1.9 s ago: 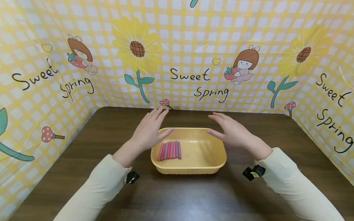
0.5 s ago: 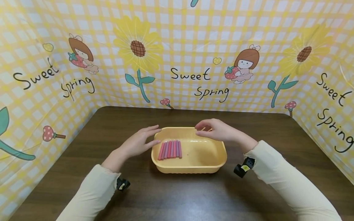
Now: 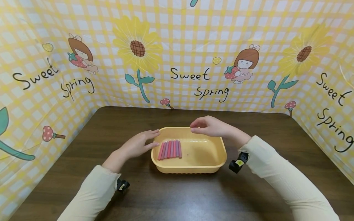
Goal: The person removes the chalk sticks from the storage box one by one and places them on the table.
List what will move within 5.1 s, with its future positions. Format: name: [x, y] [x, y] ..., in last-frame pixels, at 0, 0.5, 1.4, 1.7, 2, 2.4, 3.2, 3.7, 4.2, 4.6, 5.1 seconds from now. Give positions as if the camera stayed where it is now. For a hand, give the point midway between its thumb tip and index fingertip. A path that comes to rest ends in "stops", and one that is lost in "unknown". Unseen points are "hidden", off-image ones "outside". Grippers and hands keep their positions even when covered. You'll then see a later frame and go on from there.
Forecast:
right hand: [185, 130] [179, 126] [175, 134] [174, 136] [174, 141] [176, 146] stops

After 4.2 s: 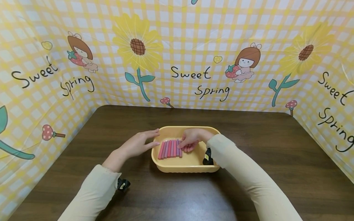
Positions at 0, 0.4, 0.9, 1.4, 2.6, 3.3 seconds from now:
pink chalk stick: [181, 149] [181, 149] [182, 148] [183, 146] [192, 136] [199, 137]
right hand: [176, 148] [176, 148] [177, 147] [178, 144] [187, 135] [194, 137]

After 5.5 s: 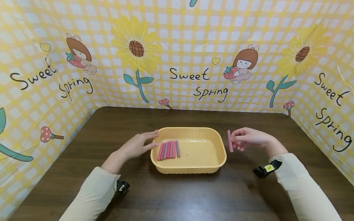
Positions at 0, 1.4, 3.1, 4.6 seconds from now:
pink chalk stick: [230, 141] [233, 151] [231, 153] [231, 154]
right hand: [224, 142] [228, 151] [227, 151] [204, 135]

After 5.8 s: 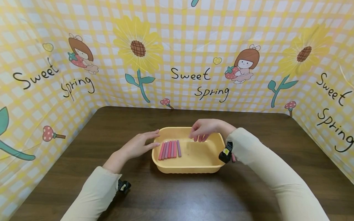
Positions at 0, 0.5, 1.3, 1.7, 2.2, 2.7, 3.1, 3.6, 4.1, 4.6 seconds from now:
purple chalk stick: [179, 149] [179, 149] [179, 149] [179, 149] [179, 149] [181, 148] [183, 145] [187, 138] [192, 136] [197, 136]
right hand: [185, 138] [181, 141] [177, 147] [175, 148] [175, 149] [176, 147] [179, 144] [183, 140] [187, 137] [192, 137]

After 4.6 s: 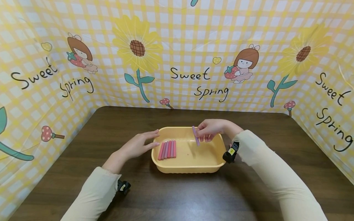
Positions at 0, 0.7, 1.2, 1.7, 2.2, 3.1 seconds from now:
purple chalk stick: [196, 136] [204, 137] [210, 136] [216, 136] [223, 137] [231, 143]
right hand: [192, 137] [199, 138] [204, 138] [211, 139] [217, 140] [225, 144]

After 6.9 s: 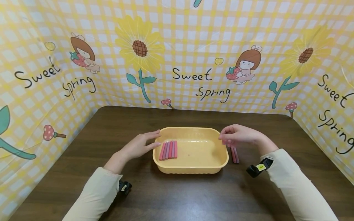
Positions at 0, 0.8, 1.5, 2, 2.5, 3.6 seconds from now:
right hand: [213, 139] [195, 136] [184, 137] [179, 142] [175, 147] [171, 149]

